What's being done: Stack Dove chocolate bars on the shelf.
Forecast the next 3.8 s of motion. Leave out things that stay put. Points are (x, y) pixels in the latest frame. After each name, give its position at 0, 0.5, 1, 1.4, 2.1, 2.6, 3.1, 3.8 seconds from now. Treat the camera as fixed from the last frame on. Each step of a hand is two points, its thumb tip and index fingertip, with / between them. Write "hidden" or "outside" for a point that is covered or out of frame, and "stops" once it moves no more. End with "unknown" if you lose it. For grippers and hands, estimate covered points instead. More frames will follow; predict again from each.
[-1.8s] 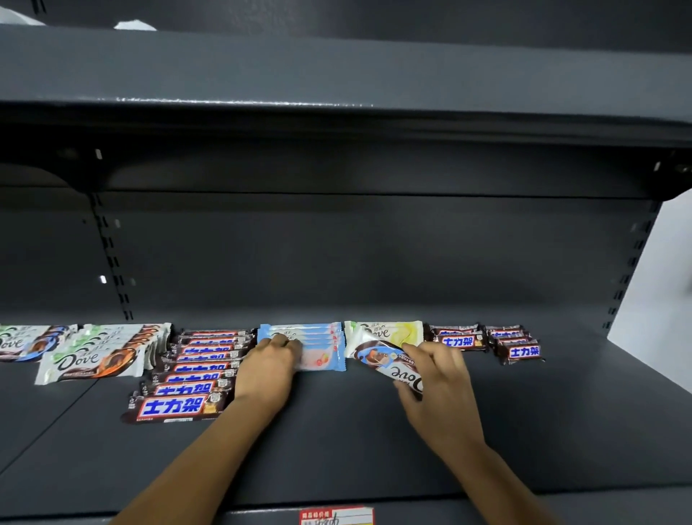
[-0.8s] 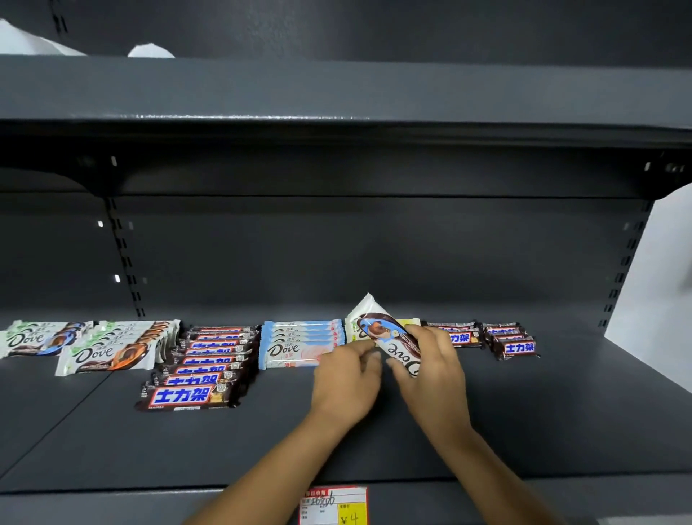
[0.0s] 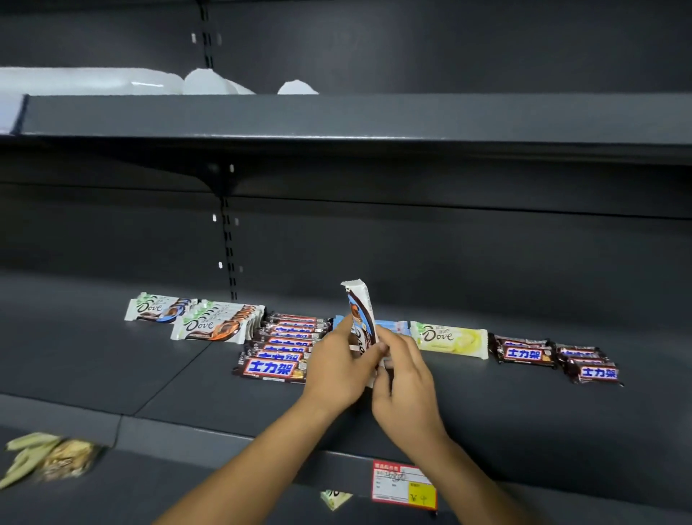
white, blue and brown Dove bar: (363, 325) (257, 312) (220, 317) (189, 311) (141, 311) (139, 313) (141, 313) (121, 315)
left hand: (382, 341)/(376, 331) (270, 341)/(267, 310) (221, 336)/(226, 304) (186, 330)/(191, 302) (139, 318)/(158, 298) (137, 322)/(159, 300) (141, 325)/(160, 303) (173, 325)/(188, 306)
right hand: (383, 367)/(373, 327) (270, 341)/(273, 321) (249, 333)/(265, 301) (226, 331)/(225, 314) (156, 322)/(166, 308) (149, 332)/(161, 317) (148, 334)/(161, 320) (178, 326)/(192, 314)

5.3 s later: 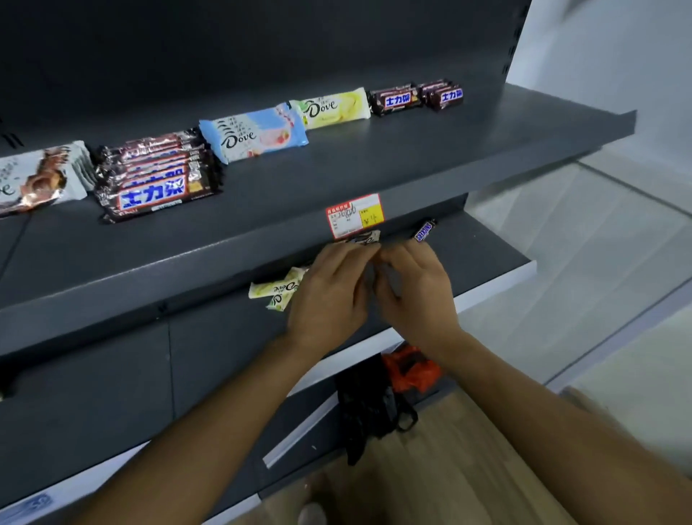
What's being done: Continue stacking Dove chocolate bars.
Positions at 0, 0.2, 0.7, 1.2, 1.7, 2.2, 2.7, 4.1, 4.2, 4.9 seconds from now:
yellow Dove bar: (275, 288) (275, 288) (275, 288) (275, 290) (292, 301) (301, 314) (324, 314) (318, 316) (318, 315) (337, 293)
yellow Dove bar: (284, 297) (284, 297) (284, 297) (283, 298) (279, 308) (278, 320) (281, 330) (286, 322) (286, 320) (273, 308)
left hand: (361, 270)/(371, 246) (335, 296)/(345, 276) (293, 323)/(279, 307) (288, 301)/(277, 295) (282, 316)/(281, 305) (278, 343)/(278, 323) (285, 345)/(269, 339) (288, 352)/(284, 329) (285, 354)/(281, 332) (281, 328)/(271, 301)
right hand: (386, 267)/(376, 263) (370, 294)/(362, 287) (326, 316)/(326, 291) (298, 307)/(286, 281) (305, 315)/(314, 300) (315, 325)/(320, 310) (328, 327)/(343, 311) (333, 330)/(336, 317) (334, 329)/(336, 313) (358, 312)/(362, 286)

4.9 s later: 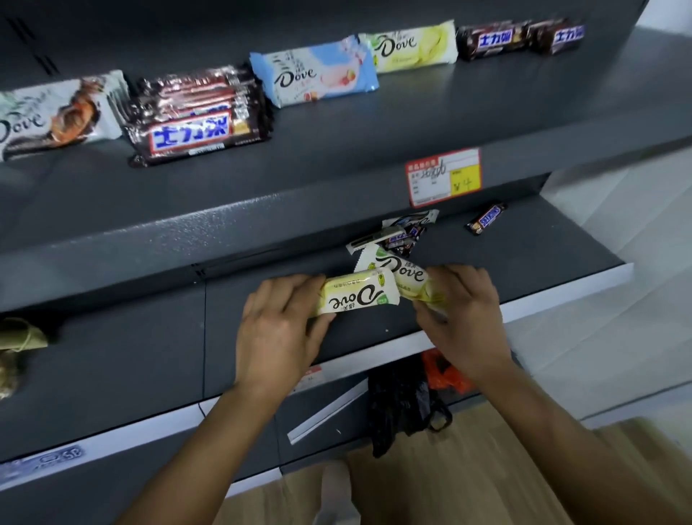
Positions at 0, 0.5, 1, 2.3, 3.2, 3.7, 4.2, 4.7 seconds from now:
yellow Dove bar: (404, 276) (491, 217) (444, 42) (414, 30) outside outside hidden hidden
yellow Dove bar: (351, 293) (444, 195) outside outside outside outside (414, 46) (416, 52)
left hand: (327, 310)/(318, 277) (413, 223)/(384, 167) (351, 40)/outside outside outside outside (347, 5)/outside (352, 7)/(368, 0)
right hand: (421, 301)/(428, 269) (494, 232)/(517, 173) (479, 72)/(491, 11) (432, 68)/(427, 33) (397, 4)/outside (419, 14)/outside (458, 59)/(428, 24) (434, 59)/(413, 28)

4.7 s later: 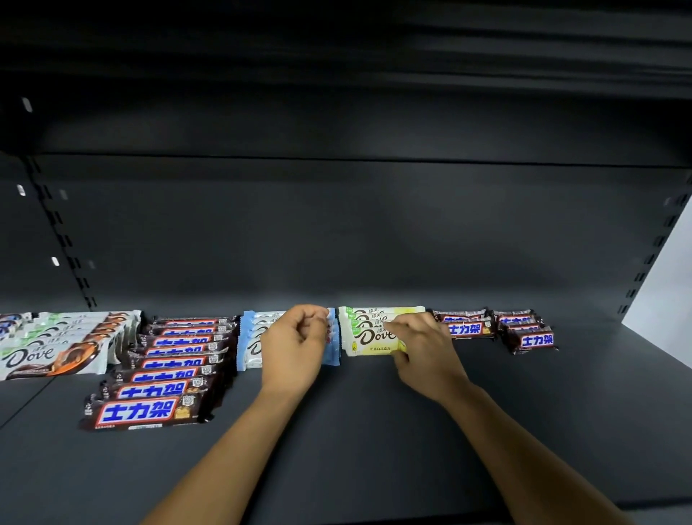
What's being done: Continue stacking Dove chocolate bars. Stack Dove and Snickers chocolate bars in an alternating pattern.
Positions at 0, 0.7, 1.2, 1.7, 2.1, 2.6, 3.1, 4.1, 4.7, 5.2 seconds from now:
yellow Dove bar: hidden hidden hidden hidden (348, 493) (348, 493) (348, 493) (354, 471) (348, 508) outside
small Snickers bar: hidden hidden hidden hidden hidden hidden (372, 524) (370, 496) outside outside
left hand: (318, 315)/(327, 318) (321, 315)/(329, 326) (330, 336)/(330, 330) (332, 394)/(337, 371) outside/(338, 501) outside outside (343, 481)/(346, 464) (332, 505)/(333, 492) outside
right hand: (397, 346)/(383, 316) (388, 347)/(378, 318) (380, 331)/(372, 311) (372, 403)/(364, 378) outside/(379, 514) outside outside (377, 491)/(368, 464) outside/(376, 503) outside

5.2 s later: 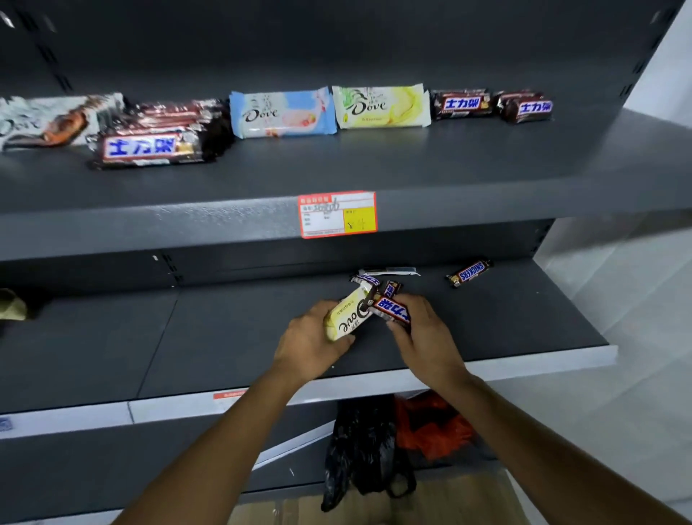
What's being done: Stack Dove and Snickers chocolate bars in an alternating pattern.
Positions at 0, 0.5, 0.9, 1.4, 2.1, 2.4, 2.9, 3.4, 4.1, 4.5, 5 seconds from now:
yellow Dove bar: (348, 314) (342, 297) (337, 211) (356, 105) (382, 107) (387, 103) (380, 112) (378, 116) (383, 108) stops
small Snickers bar: (390, 308) (398, 302) (421, 177) (427, 62) (439, 55) (437, 56) (433, 84) (432, 93) (428, 61) (412, 73) (418, 82)
left hand: (351, 336)/(341, 304) (345, 322)/(332, 304) (337, 210)/(337, 193) (368, 101)/(358, 76) (359, 94)/(356, 83) (365, 95)/(357, 88) (362, 101)/(358, 92) (373, 121)/(358, 102) (400, 86)/(400, 54) (391, 82)/(395, 62) (383, 86)/(404, 82)
right hand: (389, 320)/(391, 298) (393, 320)/(401, 269) (428, 235)/(390, 173) (383, 142)/(396, 97) (442, 95)/(423, 83) (450, 85)/(423, 51) (432, 101)/(413, 86) (434, 116)/(418, 87) (417, 84)/(420, 75) (437, 91)/(403, 64) (417, 100)/(411, 65)

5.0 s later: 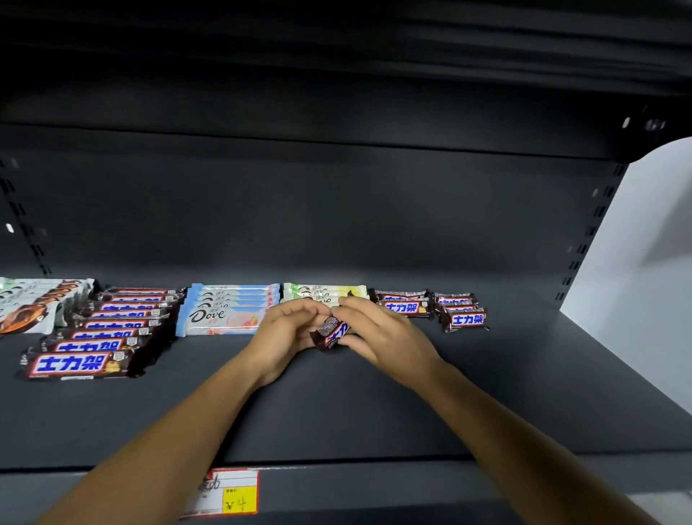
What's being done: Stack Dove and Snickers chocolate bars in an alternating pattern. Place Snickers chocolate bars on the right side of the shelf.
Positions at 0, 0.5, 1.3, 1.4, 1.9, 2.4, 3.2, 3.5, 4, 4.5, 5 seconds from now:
small Snickers bar: (334, 330) (361, 331) (449, 313) (462, 317) (467, 328) (468, 330) (472, 332) (472, 332) (472, 332) (472, 332) hidden
left hand: (316, 310)/(332, 313) (344, 332)/(358, 321) (329, 322)/(332, 312) (331, 329)/(331, 317) (323, 327)/(325, 320) (321, 328)/(324, 321) (316, 380)/(318, 343) (309, 500)/(315, 436) outside outside/(280, 516) (289, 512)/(275, 469)
right hand: (340, 334)/(335, 306) (360, 335)/(359, 302) (454, 318)/(449, 300) (471, 324)/(463, 306) (479, 337)/(468, 317) (481, 338)/(468, 317) (379, 382)/(386, 348) (368, 488)/(377, 451) outside outside/(350, 523) (350, 510)/(333, 460)

